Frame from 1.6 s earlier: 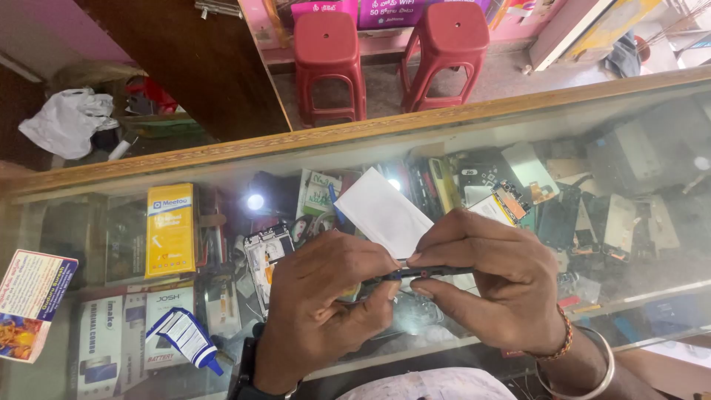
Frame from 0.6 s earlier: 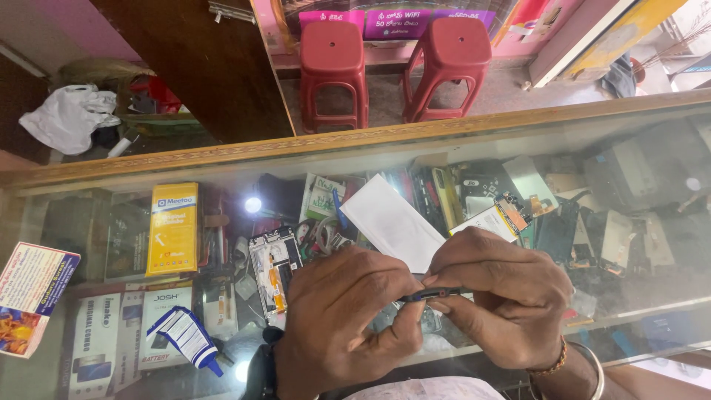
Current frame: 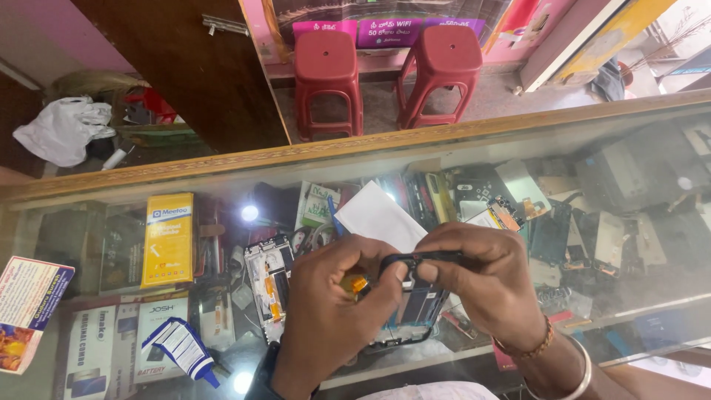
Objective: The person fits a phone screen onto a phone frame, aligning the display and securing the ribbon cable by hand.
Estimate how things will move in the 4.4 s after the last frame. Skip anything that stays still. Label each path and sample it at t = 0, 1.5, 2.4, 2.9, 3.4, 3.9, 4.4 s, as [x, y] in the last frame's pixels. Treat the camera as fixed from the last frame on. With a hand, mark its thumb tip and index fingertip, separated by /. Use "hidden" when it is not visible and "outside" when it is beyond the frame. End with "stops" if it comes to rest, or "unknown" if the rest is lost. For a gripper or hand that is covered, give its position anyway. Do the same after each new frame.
phone frame with teal adhesive strips: [411, 300] [416, 338] [418, 345] [419, 348] [420, 350] [420, 356] [421, 361]
left hand: [398, 274]/[395, 268] [396, 286]/[386, 279] [393, 285]/[391, 290] [390, 284]/[394, 285] [394, 284]/[396, 284] [395, 290]/[398, 287] [395, 291]/[393, 283]
right hand: [426, 270]/[420, 259] [436, 274]/[422, 258] [429, 280]/[408, 263] [431, 279]/[408, 263] [424, 281]/[403, 268] [414, 281]/[403, 275] [410, 288]/[401, 285]

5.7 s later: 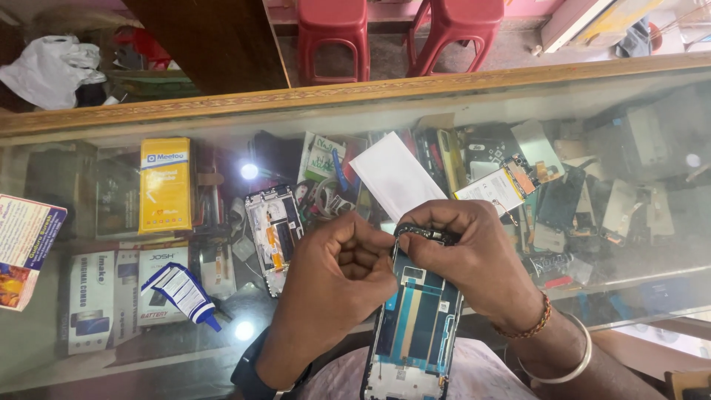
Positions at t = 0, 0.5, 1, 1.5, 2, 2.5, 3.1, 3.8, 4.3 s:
phone frame with teal adhesive strips: [418, 317] [412, 323] [408, 327] [403, 305] [398, 254] [364, 260] [396, 262] [410, 223] [428, 198]
thin black antenna cable: hidden hidden hidden hidden hidden [524, 219] [507, 212] [476, 200] hidden
left hand: [395, 268]/[390, 249] [377, 318]/[383, 236] [372, 364]/[377, 272] [366, 353]/[363, 260] [363, 236]/[373, 159] [351, 247]/[341, 194] [378, 253]/[360, 196] [390, 240]/[389, 203] [370, 229]/[382, 185]
right hand: [407, 243]/[399, 238] [402, 245]/[394, 239] [395, 247]/[389, 246] [387, 226]/[382, 225] [382, 176]/[371, 177] [535, 227]/[530, 222] [492, 252]/[499, 255] [408, 271]/[408, 253] [419, 258]/[413, 239]

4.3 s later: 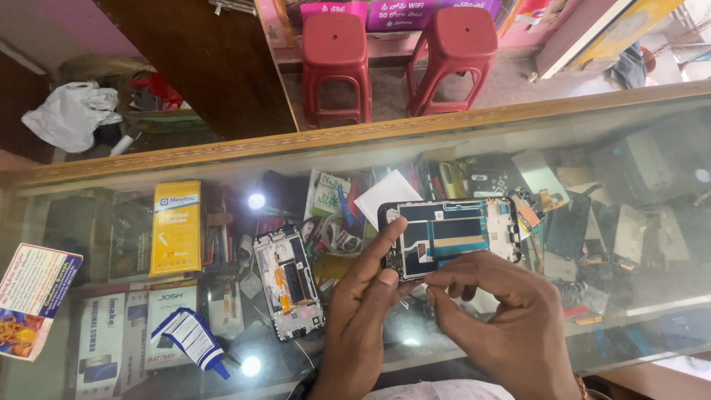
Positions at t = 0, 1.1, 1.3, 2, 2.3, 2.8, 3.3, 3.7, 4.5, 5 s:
phone frame with teal adhesive strips: [449, 238] [461, 230] [463, 229] [459, 229] [462, 229] [465, 232] [465, 234] [469, 239] [470, 241] [444, 222]
left hand: [391, 271]/[401, 224] [402, 295]/[406, 243] [405, 298]/[410, 248] [399, 292]/[410, 246] [402, 291]/[411, 248] [398, 291]/[411, 248] [396, 292]/[412, 250] [395, 302]/[414, 253] [395, 297]/[411, 249] [387, 275]/[383, 221]
right hand: [441, 299]/[434, 279] [418, 299]/[425, 281] [419, 299]/[425, 281] [420, 295]/[420, 280] [421, 297]/[419, 280] [421, 298]/[420, 284] [422, 300]/[419, 286] [420, 302]/[418, 287] [417, 301]/[413, 284] [427, 297]/[430, 264]

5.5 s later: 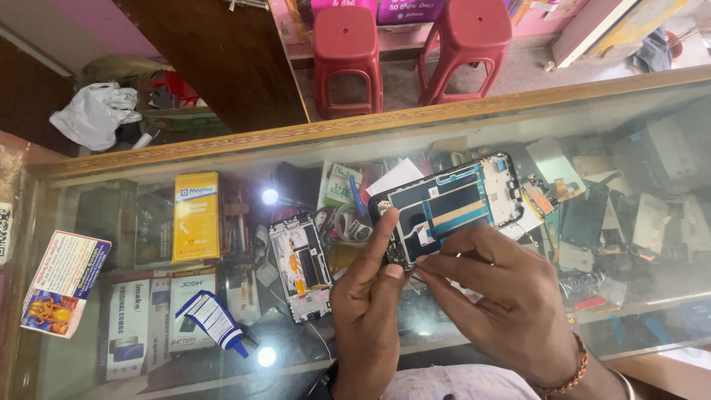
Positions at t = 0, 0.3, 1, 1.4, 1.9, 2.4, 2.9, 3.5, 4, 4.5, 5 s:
phone frame with teal adhesive strips: [446, 209] [453, 216] [453, 220] [452, 219] [454, 223] [454, 220] [451, 208] [438, 214] [354, 189] [362, 250] [392, 277]
thin black antenna cable: hidden hidden hidden hidden hidden hidden hidden hidden [431, 166] [418, 184] [419, 185]
left hand: [399, 268]/[391, 216] [405, 275]/[407, 224] [408, 286]/[400, 229] [409, 285]/[400, 230] [405, 283]/[399, 233] [400, 274]/[394, 222] [400, 257]/[360, 197] [417, 282]/[425, 242] [389, 218]/[380, 198] [414, 309]/[409, 256] [283, 248]/[399, 219]
right hand: [427, 278]/[426, 258] [433, 285]/[426, 272] [434, 280]/[436, 267] [431, 284]/[432, 271] [427, 286]/[425, 268] [416, 282]/[417, 269] [431, 276]/[418, 271] [465, 240]/[445, 219] [474, 194]/[456, 170] [459, 224]/[435, 204] [477, 222]/[441, 206]

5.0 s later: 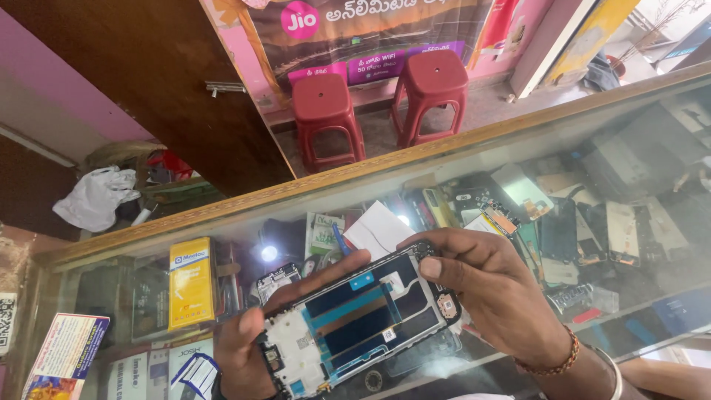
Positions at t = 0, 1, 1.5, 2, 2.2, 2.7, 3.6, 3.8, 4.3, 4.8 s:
phone frame with teal adhesive strips: [358, 320] [393, 337] [393, 336] [394, 337] [392, 337] [394, 339] [408, 338] [406, 342] [406, 304] [408, 303]
thin black antenna cable: [372, 234] [335, 233] [317, 232] [320, 237] [320, 237] [321, 237] hidden hidden hidden hidden
left hand: [251, 306]/[360, 266] [402, 291]/[400, 280] [402, 281]/[399, 271] [401, 275]/[399, 269] [400, 272]/[398, 266] [400, 274]/[398, 268] [396, 322]/[394, 307] [382, 382]/[387, 325] [386, 241]/[389, 252] [390, 250]/[389, 257]
right hand: [428, 260]/[400, 249] [427, 274]/[404, 251] [422, 271]/[406, 255] [418, 272]/[403, 261] [416, 273]/[401, 262] [414, 273]/[397, 267] [411, 273]/[403, 267] [417, 273]/[409, 266] [405, 242]/[395, 237] [406, 244]/[396, 237]

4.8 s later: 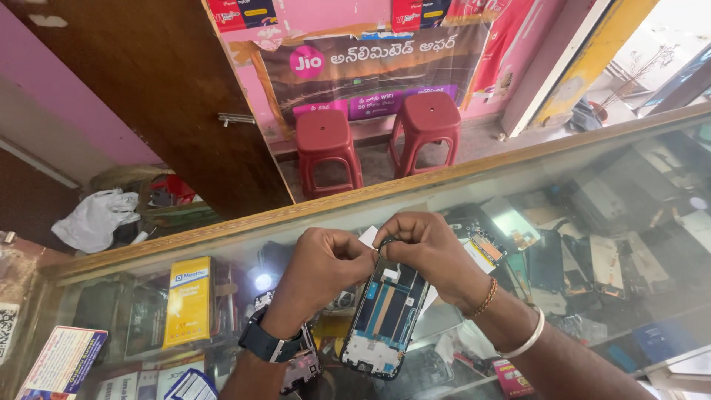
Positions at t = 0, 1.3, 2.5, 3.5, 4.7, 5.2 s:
phone frame with teal adhesive strips: [388, 309] [383, 313] [385, 319] [394, 348] stops
left hand: [372, 259]/[371, 266] [359, 311]/[360, 301] [353, 340]/[358, 312] [361, 303]/[365, 304] [368, 316]/[360, 315] [372, 333]/[363, 315]
right hand: [387, 254]/[378, 247] [382, 260]/[373, 253] [380, 261]/[371, 257] [380, 295]/[367, 290] stops

